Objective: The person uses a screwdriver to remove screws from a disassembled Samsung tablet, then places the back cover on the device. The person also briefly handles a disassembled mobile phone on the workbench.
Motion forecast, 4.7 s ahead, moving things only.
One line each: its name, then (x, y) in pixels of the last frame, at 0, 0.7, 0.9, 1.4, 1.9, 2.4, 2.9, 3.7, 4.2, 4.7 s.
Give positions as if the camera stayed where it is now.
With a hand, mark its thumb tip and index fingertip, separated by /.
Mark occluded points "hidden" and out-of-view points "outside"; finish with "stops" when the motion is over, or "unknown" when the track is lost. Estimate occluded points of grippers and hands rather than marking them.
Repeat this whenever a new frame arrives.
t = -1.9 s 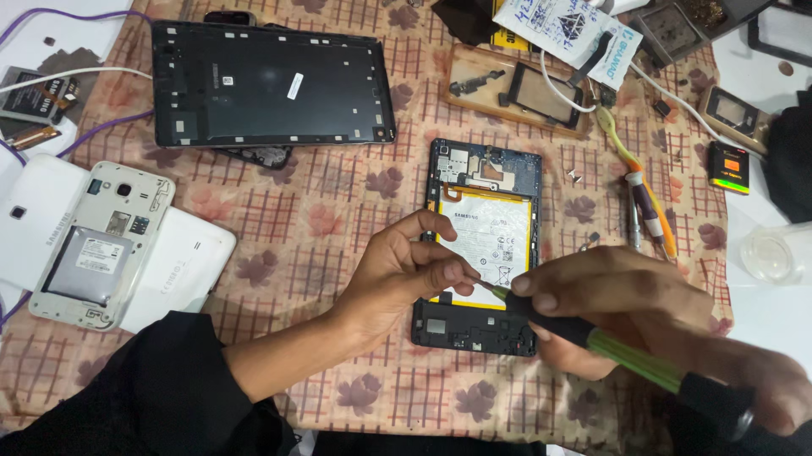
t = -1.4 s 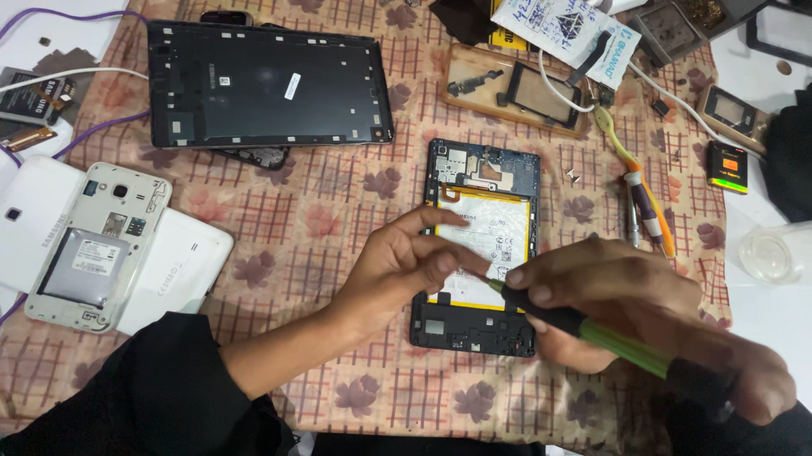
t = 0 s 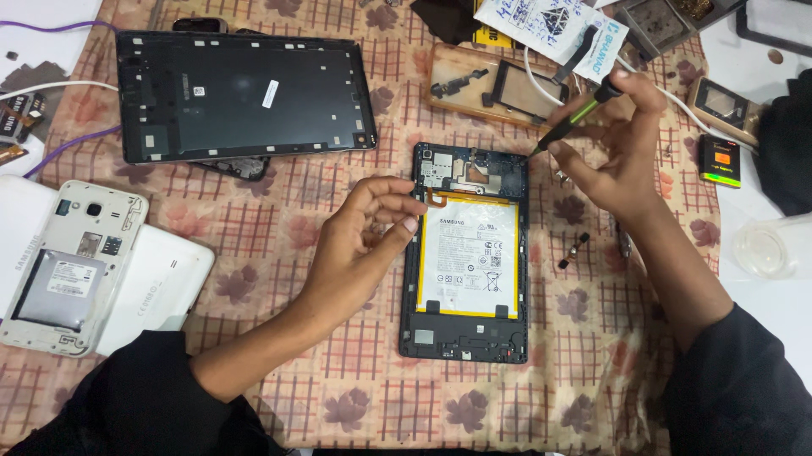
green and black screwdriver: (577, 115) (569, 114) (569, 116) (565, 109) (572, 108) (573, 101) (573, 110) (574, 116) (549, 197) (544, 231)
left hand: (412, 226)/(411, 189) (302, 208)/(350, 180) (286, 212)/(346, 187) (372, 233)/(366, 222) (367, 235)/(368, 201) (382, 227)/(387, 208) (405, 234)/(397, 204) (407, 233)/(401, 203) (426, 247)/(421, 214) (429, 252)/(424, 221)
right hand: (560, 144)/(616, 81) (571, 120)/(614, 77) (552, 126)/(611, 76) (559, 135)/(599, 80) (550, 126)/(615, 63) (556, 129)/(614, 75) (542, 127)/(611, 60) (541, 134)/(613, 82) (529, 202)/(631, 159) (523, 235)/(623, 201)

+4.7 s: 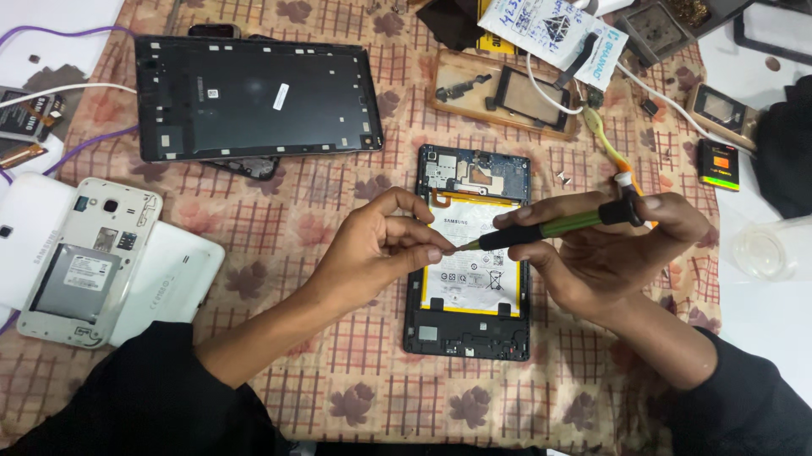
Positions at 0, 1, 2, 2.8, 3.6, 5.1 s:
green and black screwdriver: (548, 229) (546, 163) (536, 169) (552, 152) (553, 158) (579, 231)
left hand: (435, 251)/(430, 221) (397, 215)/(396, 171) (398, 212)/(396, 172) (394, 214)/(394, 171) (370, 204)/(373, 186) (441, 255)/(432, 236)
right hand: (528, 235)/(626, 200) (540, 175)/(592, 137) (520, 183)/(556, 140) (533, 174)/(588, 130) (519, 173)/(583, 128) (526, 239)/(686, 195)

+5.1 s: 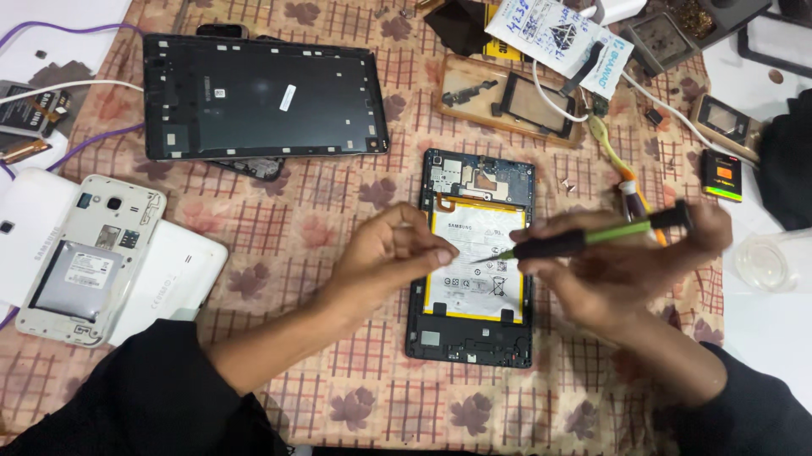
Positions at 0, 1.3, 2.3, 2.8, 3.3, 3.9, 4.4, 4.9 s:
green and black screwdriver: (586, 238) (583, 306) (581, 130) (548, 131) (542, 137) (532, 123) (534, 141) (533, 130)
left hand: (446, 258)/(438, 239) (455, 273)/(447, 254) (422, 223)/(426, 188) (420, 222)/(423, 186) (407, 219)/(406, 177) (415, 227)/(422, 193) (375, 227)/(398, 220) (383, 222)/(384, 226)
right hand: (532, 245)/(695, 204) (521, 312)/(532, 279) (554, 151)/(629, 108) (524, 156)/(589, 102) (518, 161)/(578, 107) (515, 140)/(567, 94) (521, 141)/(565, 108) (516, 139)/(562, 89)

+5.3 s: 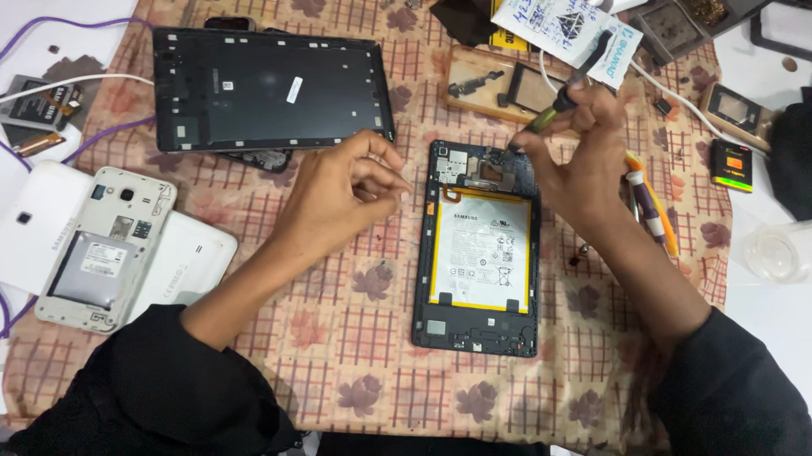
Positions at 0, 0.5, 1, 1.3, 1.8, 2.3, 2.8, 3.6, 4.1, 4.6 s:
green and black screwdriver: (540, 122) (541, 120) (531, 115) (543, 117) (539, 112) (559, 154) (548, 188) (538, 119) (532, 120) (520, 104)
left hand: (394, 197)/(395, 171) (419, 217)/(419, 190) (421, 216)/(420, 190) (417, 215)/(420, 188) (418, 215)/(421, 190) (431, 209)/(431, 187) (435, 215)/(433, 188) (416, 200)/(390, 132) (413, 197)/(386, 129) (413, 197)/(375, 124)
right hand: (522, 131)/(577, 81) (519, 127)/(575, 83) (521, 144)/(558, 96) (521, 133)/(581, 84) (522, 140)/(568, 86) (526, 154)/(639, 110) (509, 195)/(628, 159) (527, 131)/(587, 93) (514, 137)/(570, 93) (513, 116)/(560, 70)

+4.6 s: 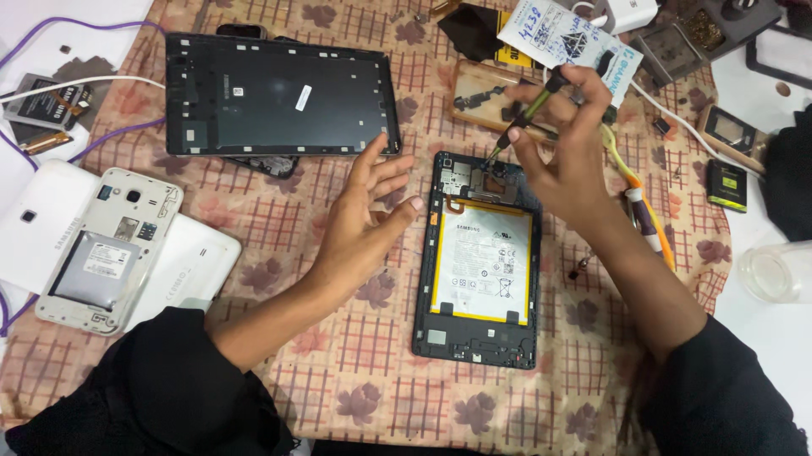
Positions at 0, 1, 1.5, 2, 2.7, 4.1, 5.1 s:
green and black screwdriver: (523, 119) (510, 129) (530, 137) (523, 117) (555, 144) (552, 132) (555, 191)
left hand: (416, 206)/(381, 133) (398, 188)/(419, 182) (363, 165)/(404, 175) (364, 168)/(406, 182) (368, 174)/(410, 188) (373, 175)/(408, 187) (356, 228)/(377, 228)
right hand: (516, 131)/(563, 88) (502, 145)/(526, 99) (496, 142)/(556, 101) (517, 129)/(553, 85) (530, 149)/(606, 130) (529, 140)/(599, 105) (529, 212)/(595, 160)

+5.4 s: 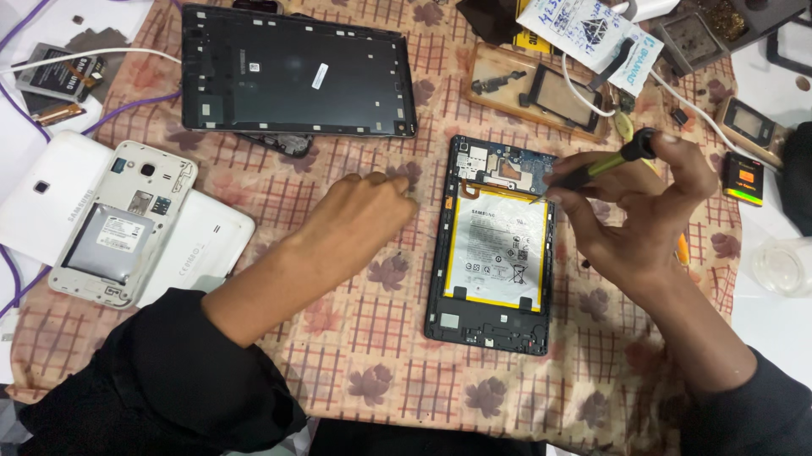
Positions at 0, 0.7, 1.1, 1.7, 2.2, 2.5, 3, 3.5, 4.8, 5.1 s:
green and black screwdriver: (591, 170) (622, 181) (603, 256) (600, 276) (603, 277) (605, 282) (619, 288) (618, 298) (548, 293) (530, 291)
left hand: (357, 198)/(382, 205) (426, 225)/(435, 224) (475, 269)/(472, 234) (480, 273)/(480, 238) (477, 277)/(484, 233) (483, 285)/(488, 239) (485, 281)/(491, 240) (487, 284)/(491, 243) (425, 217)/(422, 206) (401, 221)/(418, 201)
right hand: (555, 183)/(639, 142) (577, 183)/(727, 131) (559, 277)/(586, 237) (541, 289)/(550, 257) (557, 300)/(568, 267) (549, 301)/(563, 272) (567, 297)/(582, 266) (560, 311)/(567, 278) (520, 318)/(590, 279) (503, 316)/(560, 274)

